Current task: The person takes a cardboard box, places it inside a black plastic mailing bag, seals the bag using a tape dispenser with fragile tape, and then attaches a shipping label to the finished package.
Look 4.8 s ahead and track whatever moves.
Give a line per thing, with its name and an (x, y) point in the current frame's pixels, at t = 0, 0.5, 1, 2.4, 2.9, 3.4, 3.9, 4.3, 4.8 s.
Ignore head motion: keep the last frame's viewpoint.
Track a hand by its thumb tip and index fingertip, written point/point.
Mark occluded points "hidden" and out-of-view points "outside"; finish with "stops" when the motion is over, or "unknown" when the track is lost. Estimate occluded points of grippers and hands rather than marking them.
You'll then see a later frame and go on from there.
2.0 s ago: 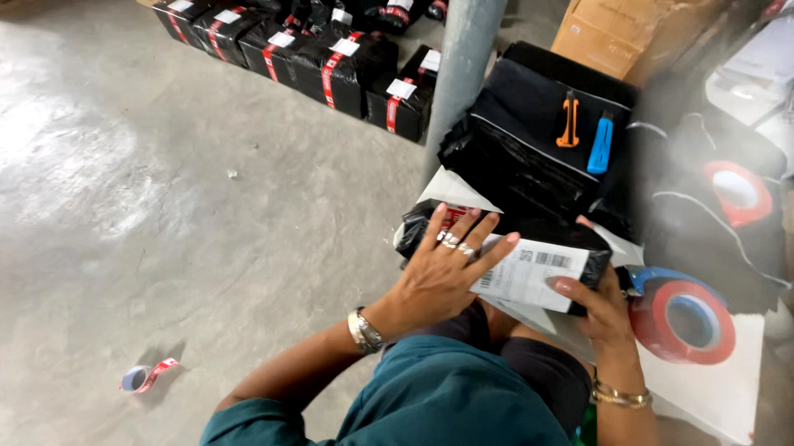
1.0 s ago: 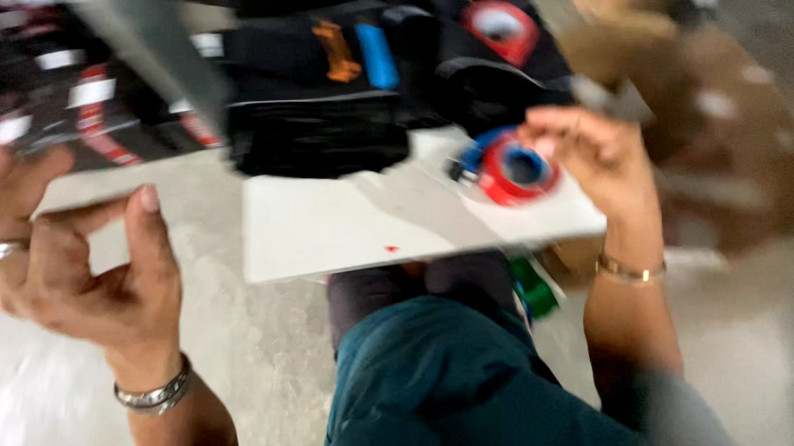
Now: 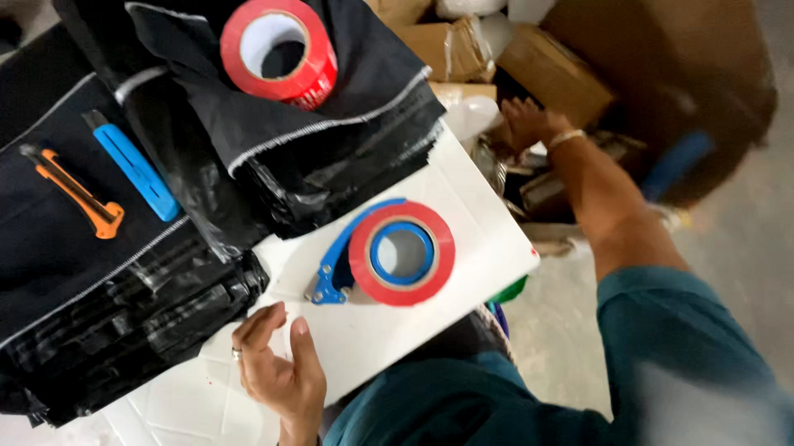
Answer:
small brown cardboard box: (464, 109) (570, 85) (541, 386) (245, 285) (233, 267) (231, 274) (233, 275) (231, 267) (233, 264)
white shipping label: (471, 118) (579, 28) outside (291, 345) (287, 320) (288, 324) (289, 324) (289, 320) (293, 316)
white backing paper sheet: hidden hidden hidden (676, 208) (632, 261) (577, 239) (579, 254) (576, 285) (572, 329)
left hand: (298, 316)/(276, 311) (316, 324)/(299, 314) outside (241, 411)/(82, 394) (246, 402)/(93, 387) (244, 409)/(90, 398) (245, 412)/(92, 395) (245, 414)/(88, 398) (251, 407)/(96, 388)
right hand: (517, 163)/(497, 108) (580, 110)/(598, 39) (557, 404)/(672, 249) (595, 99)/(580, 83) (608, 151)/(619, 126) (544, 155)/(535, 129) (535, 173)/(534, 162) (545, 210)/(554, 194) (579, 218)/(573, 202)

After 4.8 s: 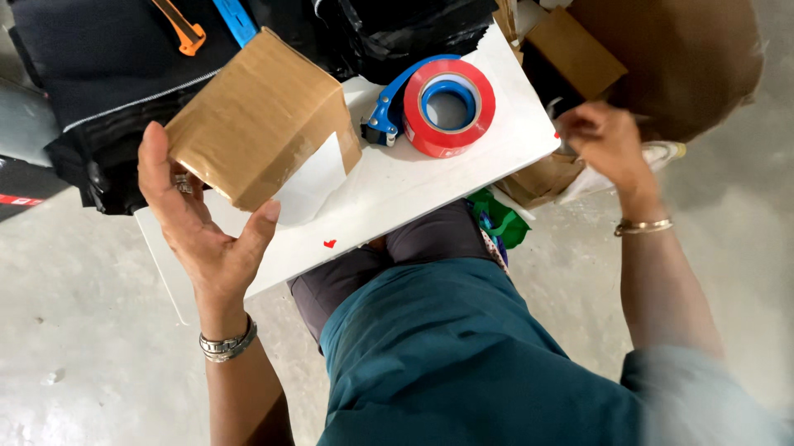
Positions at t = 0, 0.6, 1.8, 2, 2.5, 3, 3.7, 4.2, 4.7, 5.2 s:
small brown cardboard box: (264, 126) (263, 124) (258, 145) (251, 148) (232, 146) (247, 148) (260, 167) (212, 160) (258, 134) (275, 142)
white shipping label: (311, 182) (311, 181) (286, 212) (275, 217) (280, 200) (292, 207) (332, 265) (652, 209) (536, 138) (530, 145)
white backing paper sheet: (556, 200) (551, 239) (513, 236) stops
left hand: (281, 204)/(161, 145) (281, 203)/(159, 145) (258, 209)/(136, 149) (240, 204)/(148, 148) (227, 206)/(129, 152) (242, 214)/(146, 147) (223, 214)/(147, 143) (100, 215)/(48, 159) (244, 193)/(164, 137) (271, 205)/(178, 141)
right hand: (566, 135)/(561, 122) (551, 204)/(549, 203) (513, 145)/(497, 129) (356, 199)/(334, 160) (315, 189)/(323, 163) (316, 188)/(329, 183) (351, 245)/(361, 246) (667, 154)/(635, 165) (547, 116)/(529, 87) (528, 122)/(507, 81)

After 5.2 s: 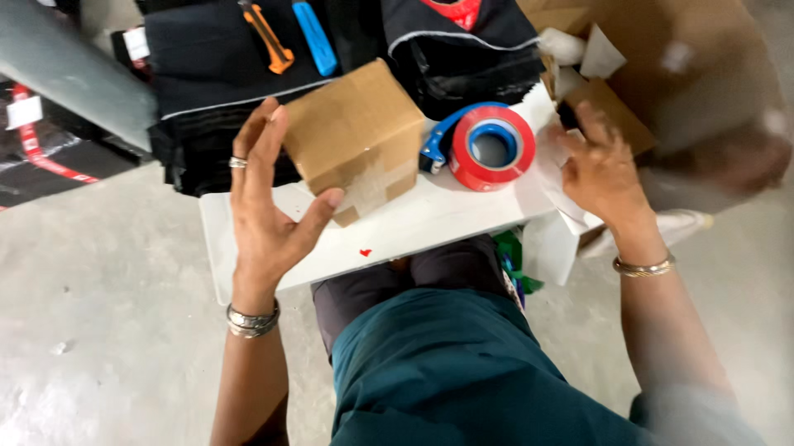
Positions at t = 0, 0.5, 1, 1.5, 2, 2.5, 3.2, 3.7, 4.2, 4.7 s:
small brown cardboard box: (354, 139) (342, 156) stops
white shipping label: (568, 180) (569, 196) stops
black plastic mailing bag: hidden hidden hidden hidden (466, 63) (452, 59) (460, 61) (463, 60) (492, 91) (411, 333)
left hand: (342, 190)/(285, 123) (298, 206)/(221, 134) (247, 239)/(218, 214) (255, 255)/(241, 236) (261, 259)/(252, 241) (310, 246)/(303, 223) (368, 255)/(366, 232) (376, 259)/(375, 237) (476, 150)/outside (335, 311)/(323, 305)
right hand: (568, 160)/(554, 120) (505, 84)/(489, 61) (471, 83)/(454, 54) (446, 111)/(450, 80) (464, 31)/(462, 27) (460, 32)/(454, 24) (462, 46)/(467, 18) (480, 37)/(469, 23) (494, 174)/(523, 56) (484, 290)/(499, 277)

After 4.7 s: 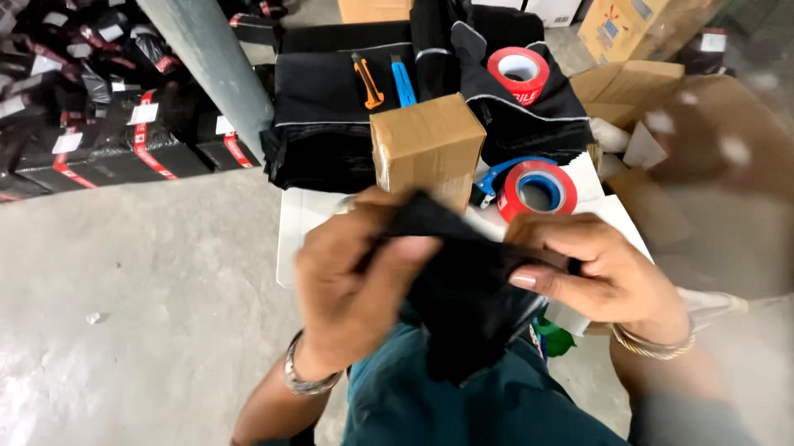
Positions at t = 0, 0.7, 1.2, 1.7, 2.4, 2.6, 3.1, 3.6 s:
black plastic mailing bag: (462, 287) (472, 242) (461, 230) (426, 249) (440, 250) (439, 245) (469, 192) (411, 261)
left hand: (424, 233)/(417, 227) (374, 182)/(376, 177) (358, 136)/(353, 142) (350, 180)/(343, 161) (345, 205)/(341, 186) (347, 207)/(343, 191) (351, 234)/(343, 210) (328, 199)/(327, 173)
right hand: (521, 281)/(536, 273) (522, 149)/(510, 158) (458, 138)/(460, 145) (436, 148)/(434, 142) (436, 208)/(431, 194) (445, 205)/(436, 191) (447, 250)/(443, 224) (424, 179)/(410, 159)

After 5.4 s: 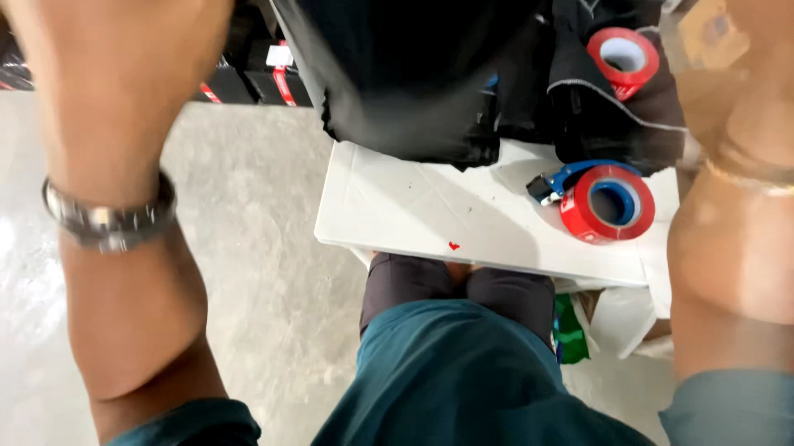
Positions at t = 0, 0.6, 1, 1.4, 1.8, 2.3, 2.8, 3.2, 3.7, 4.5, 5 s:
black plastic mailing bag: (409, 68) (419, 147) (427, 161) (422, 189) (410, 193) (415, 190) (416, 190) (411, 205) (429, 191) stops
left hand: outside/(180, 22) (397, 276)/(385, 267) (390, 268)/(371, 249) (381, 290)/(368, 268) (377, 298)/(363, 273) (367, 300)/(362, 274) (361, 300)/(356, 271) (361, 293)/(355, 265) (352, 272)/(347, 238) (389, 283)/(398, 251) (372, 214)/(370, 242)
right hand: (576, 2)/(567, 1) (483, 240)/(486, 234) (489, 243)/(507, 220) (511, 266)/(512, 246) (440, 291)/(443, 284) (389, 313)/(386, 305) (385, 315)/(382, 307) (506, 310)/(508, 296) (587, 238)/(608, 200) (504, 278)/(481, 246) (495, 199)/(505, 235)

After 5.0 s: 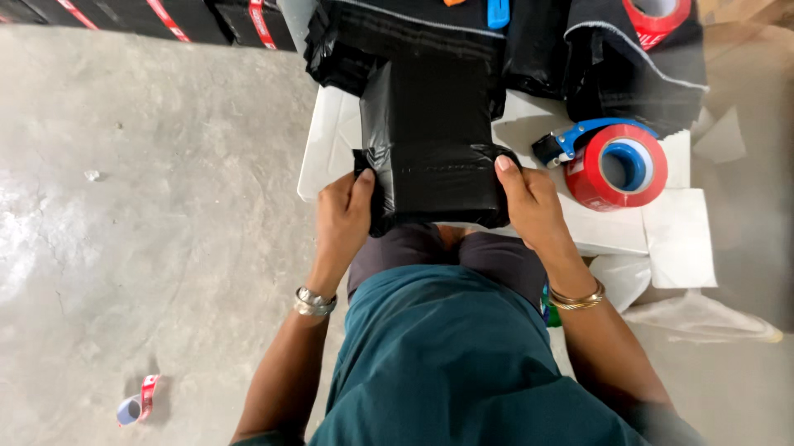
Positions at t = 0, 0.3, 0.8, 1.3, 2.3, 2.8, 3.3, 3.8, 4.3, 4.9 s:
black plastic mailing bag: (434, 146) (437, 146) (441, 115) (436, 116) (423, 129) stops
blue dispenser with red fragile tape: (613, 166) (613, 166) (613, 166) (606, 176) (587, 210) (602, 215) (631, 223) (619, 211) (624, 210) (614, 207)
left hand: (368, 169)/(364, 200) (365, 169)/(359, 159) (442, 202)/(418, 131) (438, 208)/(448, 136) (559, 241)/(535, 209) (569, 261)/(553, 205) (569, 262)/(562, 203) (572, 246)/(587, 217) (572, 235)/(589, 220) (568, 226)/(588, 200)
right hand: (504, 160)/(509, 199) (526, 167)/(541, 141) (454, 222)/(495, 153) (618, 164)/(633, 133) (608, 233)/(618, 187) (636, 254)/(594, 196) (624, 259)/(603, 197) (621, 218)/(572, 196) (639, 219)/(578, 196) (637, 216)/(571, 198)

